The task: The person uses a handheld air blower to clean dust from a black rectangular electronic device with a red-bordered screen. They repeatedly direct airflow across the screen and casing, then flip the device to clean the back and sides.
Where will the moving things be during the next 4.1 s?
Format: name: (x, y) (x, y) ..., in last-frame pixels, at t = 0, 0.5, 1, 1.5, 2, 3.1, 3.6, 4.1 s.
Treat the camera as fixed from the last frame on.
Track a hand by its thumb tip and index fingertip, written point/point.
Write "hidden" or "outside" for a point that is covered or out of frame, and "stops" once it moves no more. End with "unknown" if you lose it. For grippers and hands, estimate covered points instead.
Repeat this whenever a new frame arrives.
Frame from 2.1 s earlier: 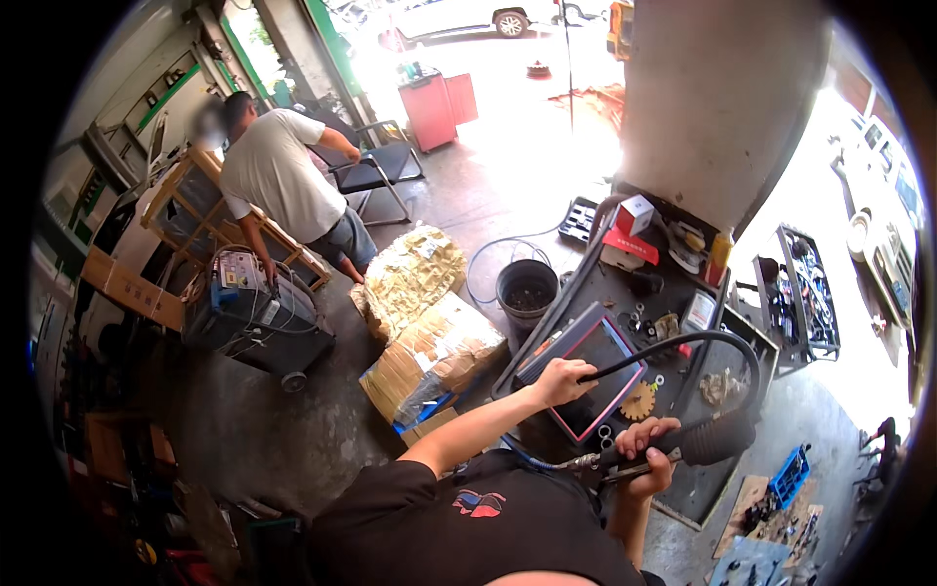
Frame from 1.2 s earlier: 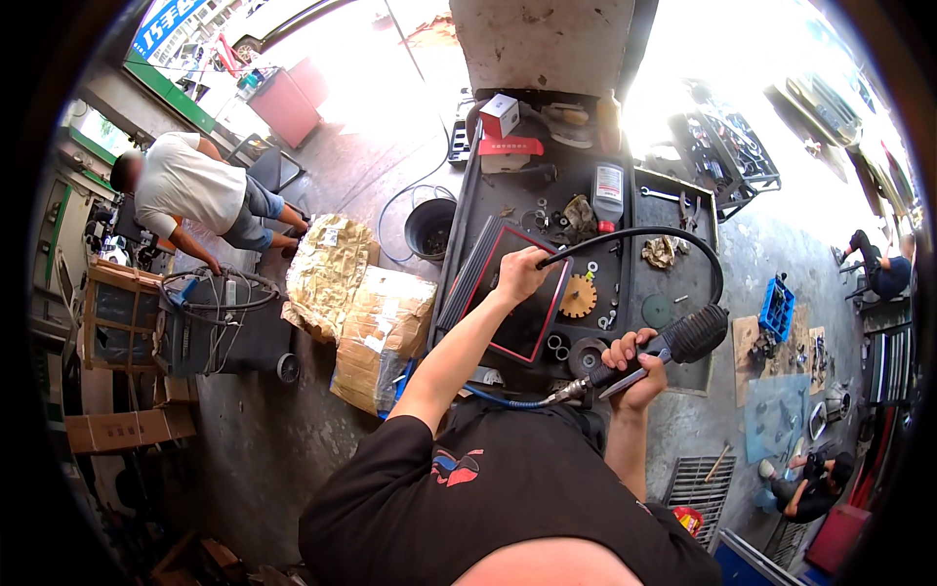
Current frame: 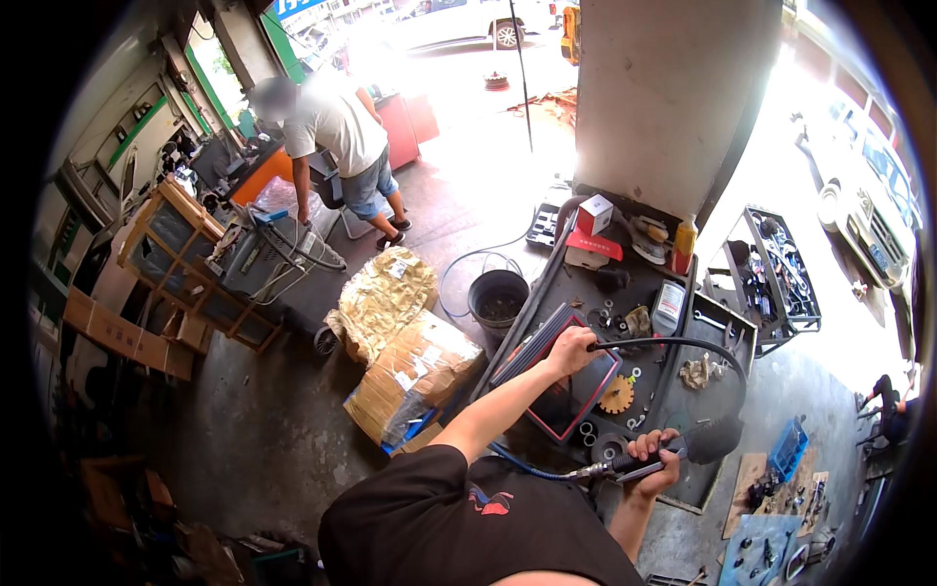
black air inflator gun with gauge and hose: (682, 447) (676, 452) (675, 450) (668, 453) (673, 451) (660, 452) (661, 458) (671, 475)
left hand: (602, 354)/(591, 348) (589, 357)/(585, 349) (589, 357)/(588, 349) (582, 351)/(581, 340) (583, 344)/(581, 335) (579, 344)/(578, 332) (587, 344)/(587, 332) (615, 362)/(611, 352)
right hand: (666, 451)/(667, 437) (660, 457)/(662, 441) (653, 458)/(656, 442) (648, 466)/(650, 451) (651, 462)/(654, 448) (640, 472)/(645, 458) (642, 475)/(646, 459) (647, 489)/(654, 472)

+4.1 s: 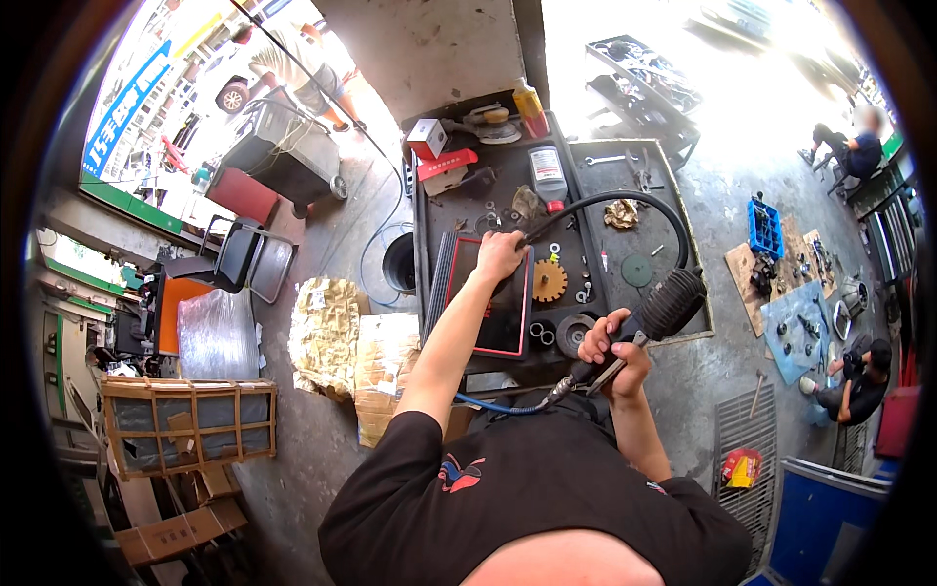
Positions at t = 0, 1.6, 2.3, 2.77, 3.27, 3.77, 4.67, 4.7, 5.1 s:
black air inflator gun with gauge and hose: (647, 318) (642, 305) (639, 302) (641, 299) (639, 318) (638, 304) (643, 290) (644, 291) (652, 299)
left hand: (528, 249)/(520, 242) (498, 260)/(491, 253) (508, 327)/(501, 311) (505, 318)/(500, 308) (491, 322)/(486, 311) (499, 306)/(494, 299) stops
right hand: (619, 348)/(615, 327) (618, 336)/(611, 317) (621, 330)/(613, 310) (613, 336)/(605, 310) (614, 347)/(605, 318) (617, 332)/(605, 304) (622, 325)/(614, 304) (623, 326)/(615, 305) (626, 333)/(621, 312)

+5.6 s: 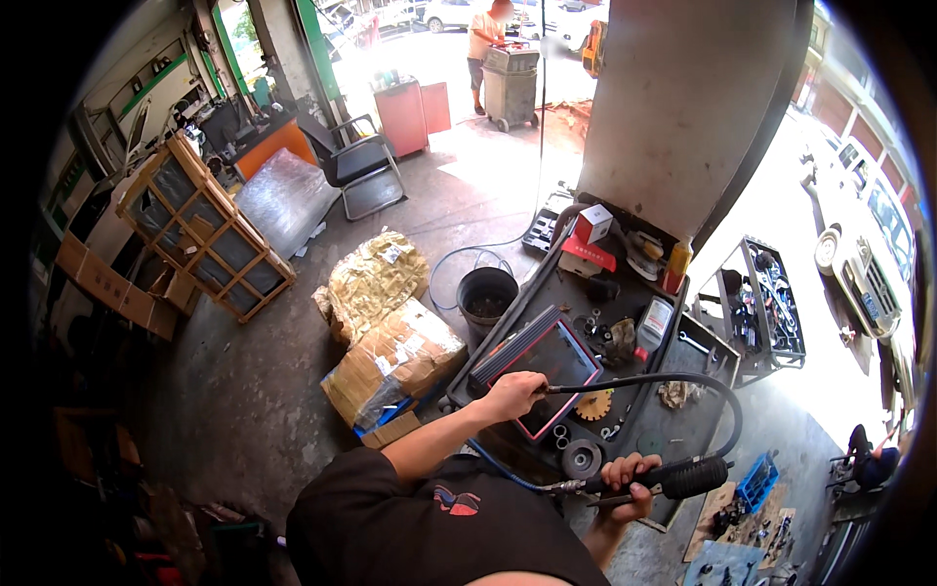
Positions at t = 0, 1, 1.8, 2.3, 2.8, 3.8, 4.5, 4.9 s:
black air inflator gun with gauge and hose: (663, 479) (663, 472) (664, 483) (665, 489) (662, 493) (683, 460) (640, 386) (616, 352)
left hand: (544, 397)/(543, 389) (515, 396)/(513, 390) (541, 428)/(540, 421) (551, 447)/(552, 441) (561, 420)/(566, 416) (587, 350)/(588, 347) (525, 377)/(526, 372) (535, 384)/(534, 380)
right hand: (638, 486)/(644, 469) (634, 480)/(640, 462) (634, 488)/(643, 470) (637, 493)/(645, 474) (639, 496)/(648, 479) (648, 474)/(657, 453) (642, 436)/(640, 410) (633, 408)/(619, 391)

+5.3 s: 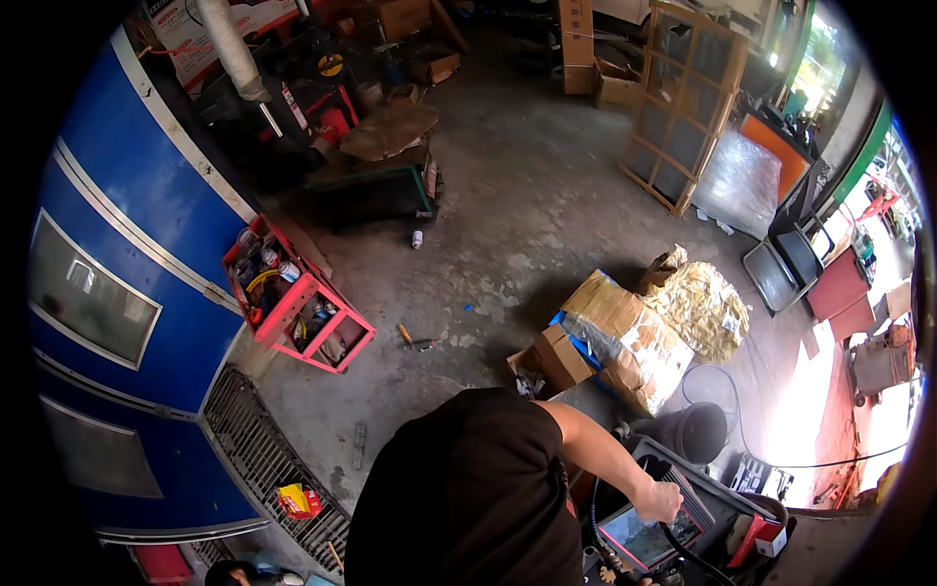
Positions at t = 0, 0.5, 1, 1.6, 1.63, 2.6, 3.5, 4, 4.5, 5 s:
black air inflator gun with gauge and hose: (674, 577) outside outside outside outside outside outside outside stops
left hand: (650, 513)/(653, 512) (658, 509)/(661, 509) (653, 506)/(662, 509) (643, 540)/(649, 547) (642, 538)/(648, 545) (644, 508)/(651, 513) (653, 508)/(659, 510) (635, 507)/(643, 515) (648, 508)/(651, 507) (661, 506)/(664, 521)

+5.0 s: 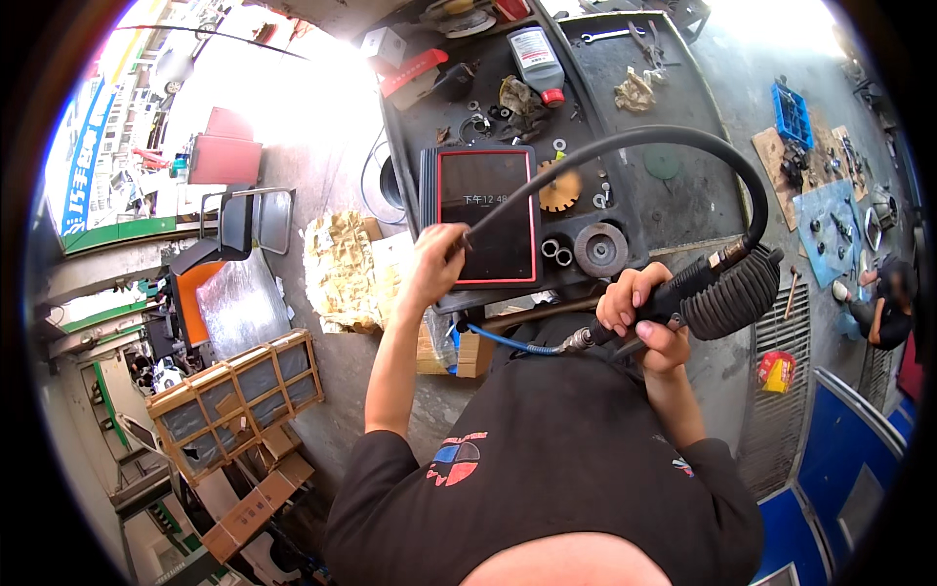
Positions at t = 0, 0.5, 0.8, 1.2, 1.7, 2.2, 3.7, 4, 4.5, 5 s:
black air inflator gun with gauge and hose: (693, 290) (692, 280) (683, 272) (680, 269) (683, 292) (683, 285) (379, 244) (416, 160) (439, 131) (428, 134)
black tablet with red-bordered screen: (480, 215) (480, 215) (480, 215) (480, 215) (480, 215) (480, 215) (484, 214) (494, 211) (496, 210) (569, 218)
left hand: (459, 249)/(466, 229) (464, 244)/(476, 233) (471, 247)/(473, 240) (460, 246)/(468, 225) (478, 261)/(479, 250) (469, 252)/(470, 247) (387, 305)/(398, 308) (395, 218)/(403, 228) (420, 189)/(416, 196) (407, 188)/(402, 188)
right hand: (643, 330)/(645, 300) (645, 317)/(644, 284) (641, 313)/(639, 281) (639, 311)/(637, 278) (630, 328)/(633, 302) (635, 326)/(636, 294) (521, 220)/(531, 209) (530, 273)/(513, 293) (556, 272)/(541, 262) (629, 336)/(616, 309)

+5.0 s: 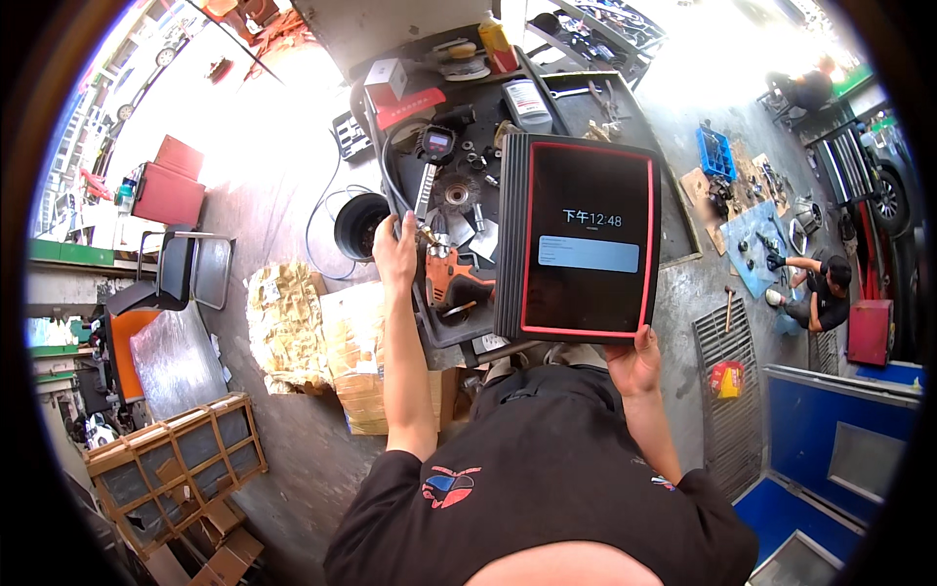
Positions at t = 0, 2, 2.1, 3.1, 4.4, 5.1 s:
black air inflator gun with gauge and hose: (432, 164) hidden hidden hidden (435, 186) (435, 186)
black tablet with red-bordered screen: (578, 239) (816, 263) (819, 256) (834, 228) (794, 285) (657, 355)
left hand: (408, 215)/(395, 218) (811, 245)/(804, 230) (814, 239)/(806, 222) (824, 191)/(823, 214) (797, 286)/(792, 269) (669, 397)/(655, 383)
right hand: (646, 330)/(629, 311) (840, 280)/(850, 287) (836, 271)/(852, 273) (858, 219)/(853, 228) (809, 290)/(804, 282) (686, 352)/(680, 312)

